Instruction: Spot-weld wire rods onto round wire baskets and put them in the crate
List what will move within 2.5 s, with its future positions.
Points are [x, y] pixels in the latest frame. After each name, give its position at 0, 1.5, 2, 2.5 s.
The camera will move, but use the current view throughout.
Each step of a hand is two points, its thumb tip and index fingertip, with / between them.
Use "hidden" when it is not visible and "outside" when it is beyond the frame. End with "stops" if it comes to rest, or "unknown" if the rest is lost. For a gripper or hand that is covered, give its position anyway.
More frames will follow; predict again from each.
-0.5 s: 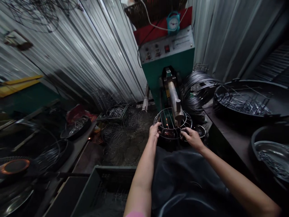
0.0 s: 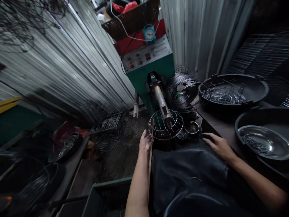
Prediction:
right hand: [204, 140]/[201, 136] outside unknown

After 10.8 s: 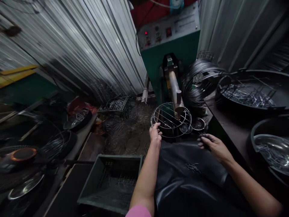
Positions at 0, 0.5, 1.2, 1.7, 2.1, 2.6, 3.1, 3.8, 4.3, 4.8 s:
left hand: [160, 123]/[156, 126] [159, 120]/[155, 122] [160, 120]/[155, 122] [160, 119]/[156, 123] [160, 119]/[157, 123] [159, 117]/[155, 121] unknown
right hand: [201, 138]/[200, 138] [182, 127]/[181, 125] [181, 125]/[180, 126] [181, 124]/[180, 125] [181, 123]/[180, 123] [206, 141]/[204, 139] [206, 144]/[208, 144] [205, 148]/[207, 147] [188, 131]/[187, 128] [181, 127]/[181, 127]

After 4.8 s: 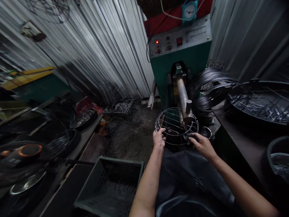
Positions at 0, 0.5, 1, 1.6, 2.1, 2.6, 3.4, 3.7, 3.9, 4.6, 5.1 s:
left hand: [165, 128]/[160, 128] [165, 126]/[160, 127] [160, 119]/[160, 124] [163, 125]/[158, 125] [165, 125]/[161, 125] [167, 123]/[163, 125] [165, 124]/[161, 126] [166, 125]/[160, 125] [166, 125]/[160, 125] [166, 124]/[161, 127] [158, 120]/[159, 126]
right hand: [188, 137]/[187, 136] [189, 133]/[188, 134] [197, 137]/[195, 135] [181, 137]/[181, 138] [187, 135]/[186, 135] [187, 132]/[185, 133] [190, 136]/[187, 133] [186, 138]/[183, 138] [187, 136]/[183, 137] [187, 133]/[185, 134] [195, 143]/[193, 139]

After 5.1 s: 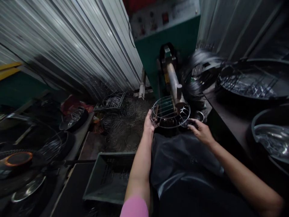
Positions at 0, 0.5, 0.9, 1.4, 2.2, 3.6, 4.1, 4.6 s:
left hand: [151, 109]/[154, 115] [156, 110]/[152, 113] [154, 114]/[151, 119] [154, 114]/[151, 120] [154, 115]/[151, 120] [156, 112]/[153, 116] unknown
right hand: [188, 125]/[187, 122] [195, 156]/[194, 158] [201, 157]/[198, 155] [204, 162]/[203, 163] [207, 156]/[206, 157] unknown

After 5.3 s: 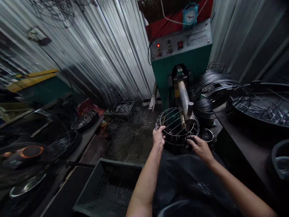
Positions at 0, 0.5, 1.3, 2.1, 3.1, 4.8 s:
right hand: [187, 138]/[186, 138] [188, 138]/[187, 138] [188, 133]/[187, 135] [219, 179]/[214, 178] [187, 140]/[185, 140] [190, 136]/[187, 135]

